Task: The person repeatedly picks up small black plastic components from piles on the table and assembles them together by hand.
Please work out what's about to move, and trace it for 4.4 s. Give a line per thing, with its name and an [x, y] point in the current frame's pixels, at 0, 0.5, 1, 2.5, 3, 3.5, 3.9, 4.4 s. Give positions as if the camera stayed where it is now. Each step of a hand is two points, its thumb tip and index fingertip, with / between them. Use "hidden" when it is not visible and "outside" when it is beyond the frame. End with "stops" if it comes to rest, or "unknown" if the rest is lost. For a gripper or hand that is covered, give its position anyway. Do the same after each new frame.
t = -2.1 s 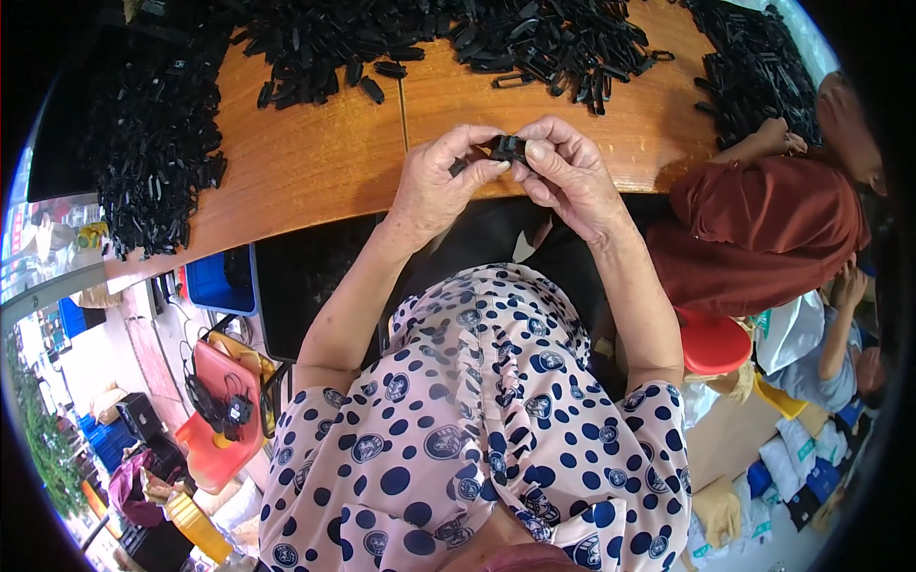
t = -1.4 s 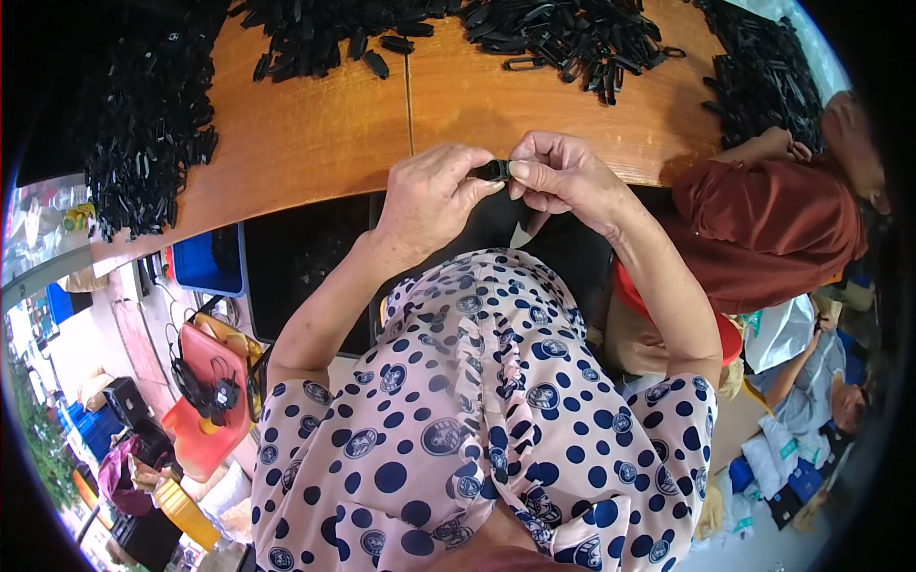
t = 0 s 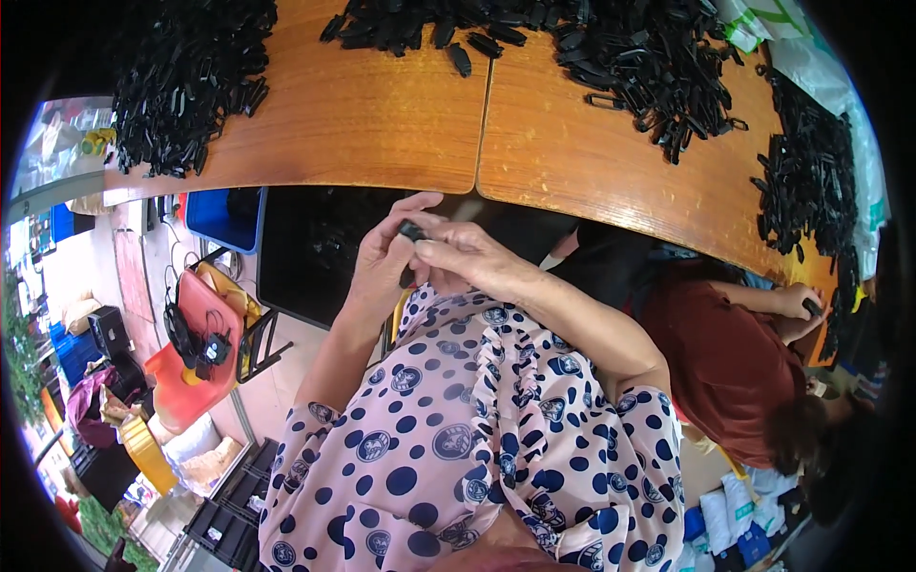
black plastic clip cover: [459, 59] [459, 59] [459, 59] [535, 181] [542, 208] [544, 154] hidden hidden
black plastic loop piece: [603, 100] [603, 100] [603, 100] [555, 191] [559, 221] [551, 171] hidden hidden
black plastic clip cover: [485, 44] [485, 44] [485, 44] [485, 44] [485, 44] [485, 44] [483, 48] [503, 62]
left hand: [411, 231]/[433, 225] [392, 220]/[423, 215] [325, 213]/[311, 191] [526, 192]/[532, 168] [542, 221]/[545, 199] [553, 162]/[564, 157] [467, 56]/[471, 39] [498, 60]/[500, 58]
right hand: [418, 246]/[410, 259] [415, 237]/[407, 242] [553, 160]/[559, 137] [562, 189]/[553, 200] [562, 208]/[548, 226] [564, 167]/[534, 191] [607, 90]/[592, 64] [610, 92]/[610, 69]

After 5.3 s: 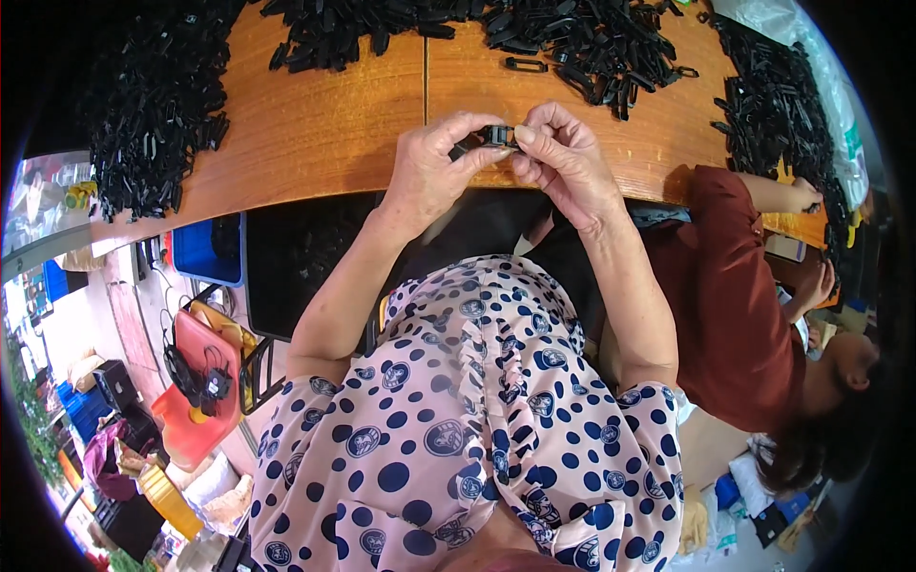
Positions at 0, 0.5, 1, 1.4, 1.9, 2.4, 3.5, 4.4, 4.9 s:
black plastic clip cover: [491, 136] [473, 179] [419, 202] hidden hidden hidden hidden hidden hidden
black plastic loop piece: [511, 137] [492, 180] [442, 214] hidden hidden hidden hidden hidden hidden
black plastic clip cover: hidden hidden hidden hidden [280, 53] [339, 91] [491, 151] [485, 200] [464, 171]
black plastic loop piece: [525, 64] [525, 64] [525, 64] [525, 64] [525, 69] [524, 80] [511, 152] [503, 208] [472, 184]
left hand: [496, 153]/[496, 125] [478, 191]/[473, 169] [423, 208]/[443, 193] [336, 251]/[337, 230] [301, 80]/[294, 65] [350, 96]/[341, 81] [488, 162]/[492, 137] [488, 219]/[484, 201] [459, 173]/[481, 154]
right hand: [525, 130]/[530, 127] [491, 181]/[497, 180] [448, 194]/[411, 213] [384, 235]/[380, 211] [552, 80]/[541, 67] [527, 88]/[527, 63] [522, 150]/[524, 142] [504, 196]/[504, 206] [490, 172]/[453, 195]

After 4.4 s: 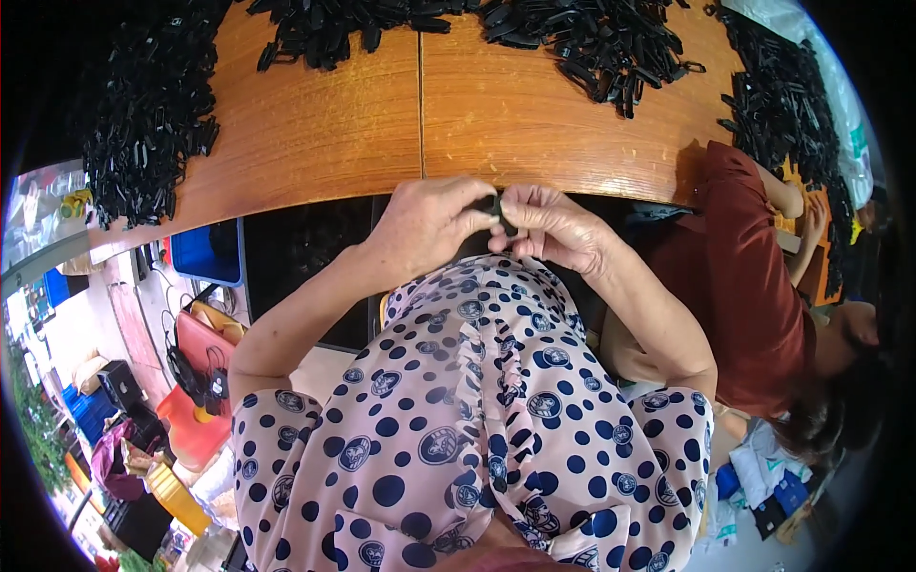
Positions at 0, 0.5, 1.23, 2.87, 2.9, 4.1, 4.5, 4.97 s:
black plastic clip cover: [485, 204] [463, 177] hidden hidden hidden hidden hidden hidden
black plastic loop piece: [504, 214] [470, 192] hidden hidden hidden hidden hidden hidden
black plastic clip cover: hidden hidden [462, 94] [481, 119] [481, 122] [440, 210] [388, 232] hidden
black plastic loop piece: hidden hidden hidden [512, 122] [512, 125] [468, 212] [407, 248] hidden
left hand: [488, 224]/[484, 205] [458, 180]/[480, 158] [483, 111]/[485, 90] [482, 137]/[476, 107] [482, 139]/[476, 108] [457, 225]/[454, 206] [393, 240]/[410, 211] [285, 210]/[267, 196]
right hand: [504, 200]/[505, 210] [490, 179]/[452, 201] [588, 83]/[584, 74] [535, 122]/[530, 108] [532, 123]/[527, 110] [468, 207]/[463, 217] [404, 240]/[401, 263] [460, 199]/[454, 172]

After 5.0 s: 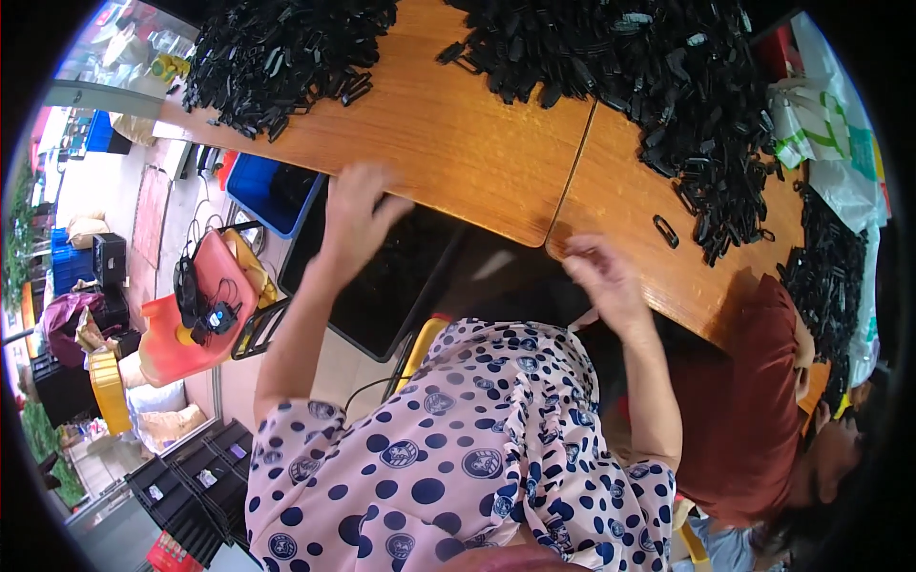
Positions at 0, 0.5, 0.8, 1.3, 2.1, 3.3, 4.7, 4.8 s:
black plastic clip cover: [449, 53] [456, 52] [538, 128] hidden hidden [626, 285] [627, 316] [626, 316]
black plastic loop piece: [666, 230] [669, 228] [664, 225] [629, 222] [679, 324] [654, 303] [646, 327] [644, 327]
left hand: [409, 196]/[398, 174] [449, 57]/[441, 41] [527, 137]/[530, 122] [567, 227]/[577, 220] [600, 296]/[611, 291] [607, 294]/[618, 275] [605, 323]/[619, 303] [602, 323]/[617, 304]
right hand: [568, 268]/[571, 244] [667, 238]/[679, 220] [657, 228]/[660, 216] [618, 223]/[627, 210] [673, 326]/[675, 316] [646, 299]/[643, 287] [632, 322]/[629, 320] [629, 323]/[626, 322]

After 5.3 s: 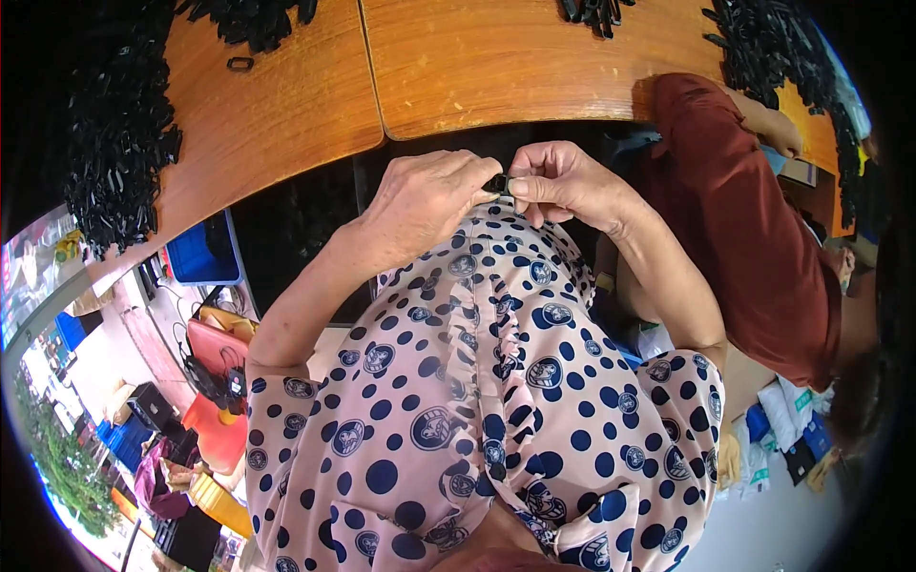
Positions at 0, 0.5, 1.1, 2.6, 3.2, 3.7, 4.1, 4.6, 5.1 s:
black plastic clip cover: [494, 183] [503, 125] hidden hidden hidden hidden hidden hidden hidden
black plastic loop piece: [508, 186] [520, 147] hidden hidden hidden hidden hidden hidden hidden
black plastic clip cover: hidden hidden hidden [491, 65] [496, 79] [508, 113] [502, 84] [451, 97] hidden
black plastic loop piece: hidden hidden hidden [524, 65] [517, 80] [521, 114] [526, 100] [464, 101] hidden
left hand: [485, 195]/[489, 171] [497, 135]/[517, 122] outside [509, 87]/[498, 53] [496, 97]/[497, 68] [499, 122]/[508, 100] [508, 104]/[506, 83] [478, 117]/[473, 87] [247, 221]/[233, 213]
right hand: [512, 186]/[516, 190] [538, 129]/[486, 163] [571, 7]/[590, 5] [537, 54]/[532, 46] [528, 74]/[528, 74] [521, 109]/[532, 110] [541, 79]/[487, 97] [466, 109]/[439, 103] [525, 1]/outside

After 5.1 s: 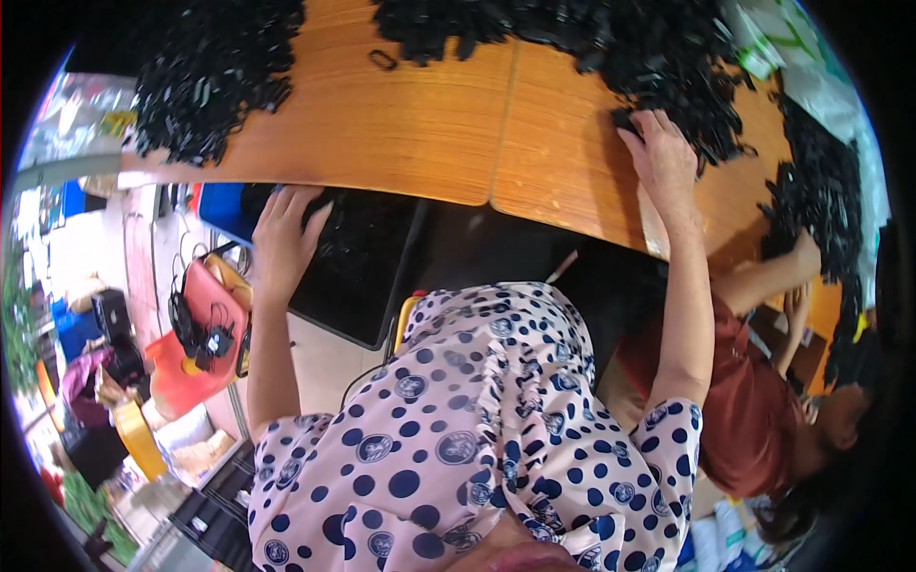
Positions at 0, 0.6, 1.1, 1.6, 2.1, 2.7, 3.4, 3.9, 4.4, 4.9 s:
black plastic loop piece: [382, 59] [383, 63] [589, 167] [657, 186] [632, 177] [626, 199] [604, 242] [610, 250] hidden hidden
black plastic clip cover: [624, 122] [612, 136] [622, 136] [615, 132] [612, 154] [604, 182] [589, 233] [605, 231] hidden hidden
left hand: [327, 205]/[317, 191] [390, 69]/[389, 53] [575, 160]/[578, 150] [609, 137]/[606, 117] [605, 167]/[613, 151] [594, 192]/[607, 173] [571, 232]/[589, 217] [594, 236]/[604, 218] [514, 116]/[523, 122] [396, 67]/[399, 49]
right hand: [629, 132]/[639, 123] [629, 147]/[631, 136] [591, 174]/[590, 149] [659, 196]/[654, 187] [633, 179]/[626, 168] [636, 200]/[629, 190] [598, 234]/[597, 241] [622, 236]/[580, 227] [587, 189]/[584, 178] [631, 130]/[642, 118]

